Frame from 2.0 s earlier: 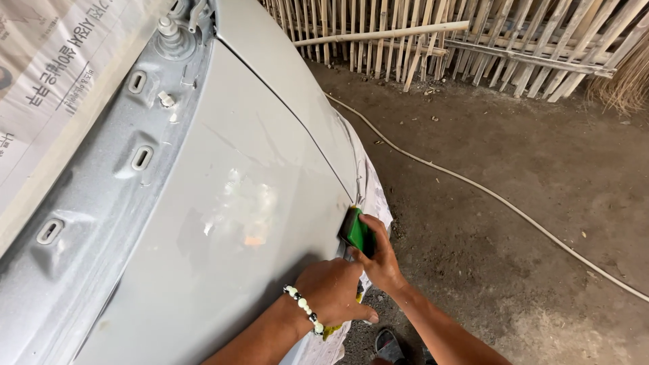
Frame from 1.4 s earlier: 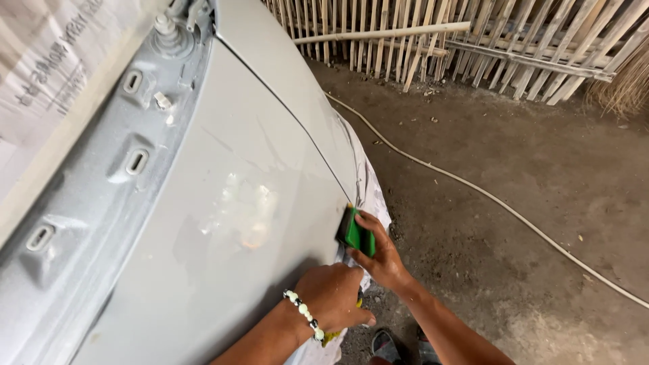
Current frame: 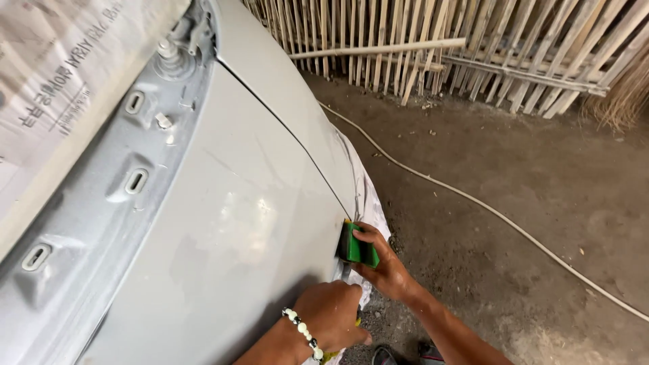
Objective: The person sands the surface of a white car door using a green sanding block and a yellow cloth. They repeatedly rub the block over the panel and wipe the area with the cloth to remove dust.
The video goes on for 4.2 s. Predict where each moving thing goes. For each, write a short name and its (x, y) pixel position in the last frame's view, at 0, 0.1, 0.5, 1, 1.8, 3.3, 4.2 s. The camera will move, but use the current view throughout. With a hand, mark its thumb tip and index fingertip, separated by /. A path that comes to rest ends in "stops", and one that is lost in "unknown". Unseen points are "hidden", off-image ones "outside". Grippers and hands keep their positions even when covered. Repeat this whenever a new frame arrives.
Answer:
green sanding block: (357, 246) (355, 230) (359, 236) (367, 220) (363, 206) (364, 210) (367, 211)
yellow and gray cloth: (343, 340) (339, 324) (311, 260) hidden hidden hidden hidden
left hand: (364, 332)/(347, 304) (363, 330)/(346, 302) (351, 278)/(354, 262) (342, 256)/(341, 234) (344, 247)/(342, 228) stops
right hand: (352, 260)/(351, 228) (353, 257)/(352, 225) (358, 257)/(353, 224) (362, 241)/(372, 197) (355, 225)/(364, 188) (355, 223)/(361, 187) (358, 228)/(365, 190)

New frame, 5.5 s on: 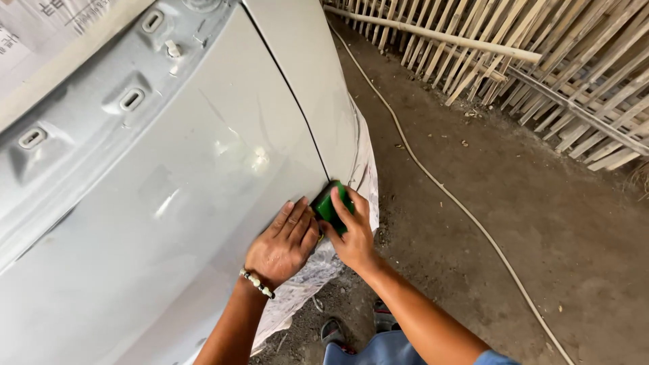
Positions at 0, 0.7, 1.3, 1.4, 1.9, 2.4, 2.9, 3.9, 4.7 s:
green sanding block: (333, 208) (332, 206) (336, 214) (331, 202) (332, 207) (333, 213) (328, 235) (314, 246) (291, 248)
yellow and gray cloth: (319, 237) hidden hidden hidden hidden hidden (314, 247) (304, 259) (271, 291)
left hand: (308, 236)/(310, 221) (308, 237)/(311, 220) (307, 235)/(310, 220) (307, 234)/(309, 219) (307, 234)/(309, 220) (309, 238)/(310, 224) (302, 241)/(305, 227) (296, 254)/(301, 237) (268, 293)/(269, 266)
right hand: (327, 225)/(337, 192) (324, 219)/(337, 189) (326, 220)/(338, 189) (327, 220)/(338, 189) (327, 222)/(339, 191) (323, 224)/(339, 193) (319, 218)/(341, 193) (313, 219)/(339, 197) (294, 224)/(323, 199)

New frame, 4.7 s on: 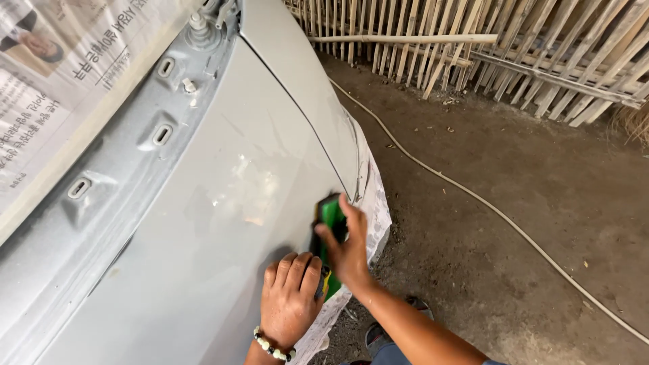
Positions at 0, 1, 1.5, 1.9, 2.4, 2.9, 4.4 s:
green sanding block: (329, 241) (396, 266) (360, 270) (346, 260) stops
yellow and gray cloth: (323, 281) (340, 278) (347, 277) (343, 276) (337, 275) stops
left hand: (320, 284)/(317, 257) (360, 235)/(363, 227) (352, 280)/(354, 239) (324, 263)/(335, 235) (333, 263)/(340, 231) (336, 268)/(343, 236) (335, 266)/(338, 245)
right hand: (325, 220)/(347, 190) (409, 224)/(407, 215) (359, 232)/(367, 216) (343, 224)/(358, 212) (342, 225)/(358, 213) (343, 223)/(359, 209) (338, 232)/(352, 211)

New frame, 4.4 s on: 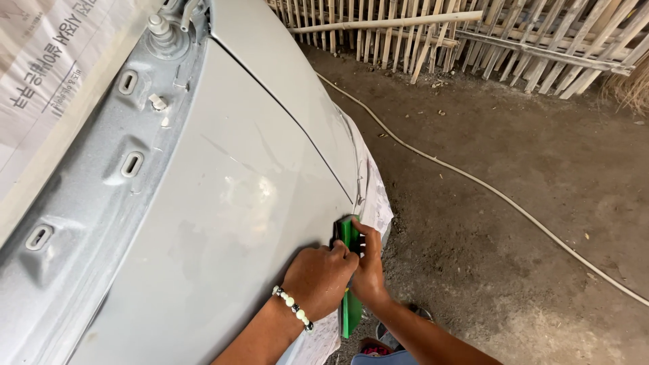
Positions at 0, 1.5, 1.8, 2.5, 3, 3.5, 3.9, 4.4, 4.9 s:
green sanding block: (350, 276) (350, 259) (347, 258) (346, 262) (341, 253) (342, 261) (345, 266) (336, 260) (339, 245)
yellow and gray cloth: (346, 290) (348, 288) (346, 284) (346, 287) (345, 281) (344, 286) (345, 289) (344, 285) (336, 308)
left hand: (342, 284)/(344, 260) (344, 284)/(347, 258) (342, 284)/(343, 263) (342, 281)/(343, 259) (338, 275)/(342, 259) (340, 284)/(341, 265) (338, 282)/(343, 258) (337, 281)/(343, 260) (340, 306)/(333, 292)
right hand: (342, 243)/(355, 219) (345, 225)/(363, 206) (342, 224)/(359, 202) (339, 226)/(355, 203) (338, 217)/(354, 194) (338, 223)/(354, 199) (340, 227)/(355, 204) (336, 224)/(352, 199) (331, 225)/(347, 198)

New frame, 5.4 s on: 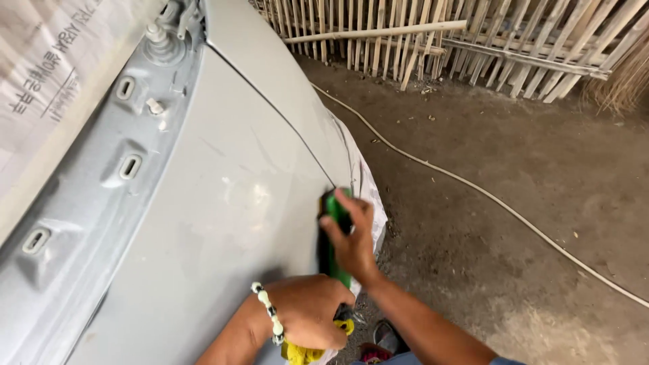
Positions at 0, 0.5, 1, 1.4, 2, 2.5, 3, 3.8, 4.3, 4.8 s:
green sanding block: (334, 238) (307, 239) (311, 261) (307, 266) (308, 262) (337, 242) (327, 254) (369, 266) (416, 260) (397, 266)
yellow and gray cloth: (314, 343) (297, 329) (292, 215) (292, 207) (297, 212) (300, 207) (302, 209) (320, 204) (315, 239) (312, 265)
left hand: (332, 334)/(327, 322) (318, 323)/(314, 306) (292, 214)/(293, 191) (289, 213)/(293, 186) (294, 217)/(292, 190) (298, 211)/(296, 190) (299, 213)/(297, 191) (314, 195)/(313, 178) (341, 213)/(341, 189) (339, 240)/(330, 243)
right hand: (317, 227)/(330, 197) (302, 236)/(315, 204) (292, 256)/(308, 216) (297, 248)/(311, 217) (303, 236)/(319, 206) (330, 212)/(347, 191) (325, 222)/(341, 198) (372, 226)/(385, 207) (415, 214)/(418, 196) (376, 228)/(375, 212)

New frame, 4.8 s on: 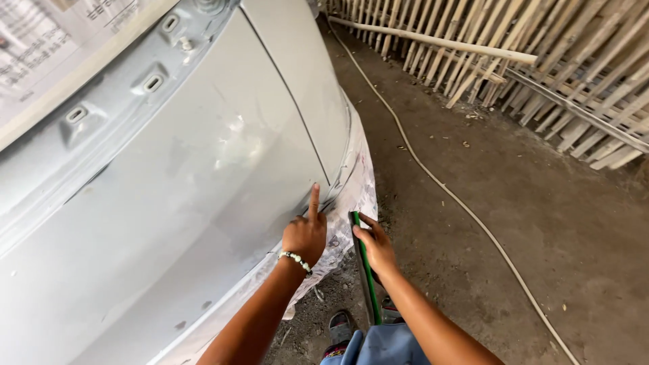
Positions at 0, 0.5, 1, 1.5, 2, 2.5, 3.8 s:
green sanding block: (364, 268) (369, 267) (358, 259) (342, 258) (325, 238) (326, 264) outside
yellow and gray cloth: (288, 237) (284, 256) (284, 257) (283, 259) (302, 256) (325, 253) outside
left hand: (320, 226)/(312, 227) (316, 229)/(309, 225) (320, 236)/(315, 232) (320, 242)/(318, 221) (314, 247)/(316, 230) (332, 242)/(330, 222) outside
right hand: (356, 228)/(362, 216) (358, 230)/(360, 217) (353, 221)/(363, 206) (344, 222)/(357, 208) (325, 214)/(345, 198) (336, 228)/(357, 212) outside

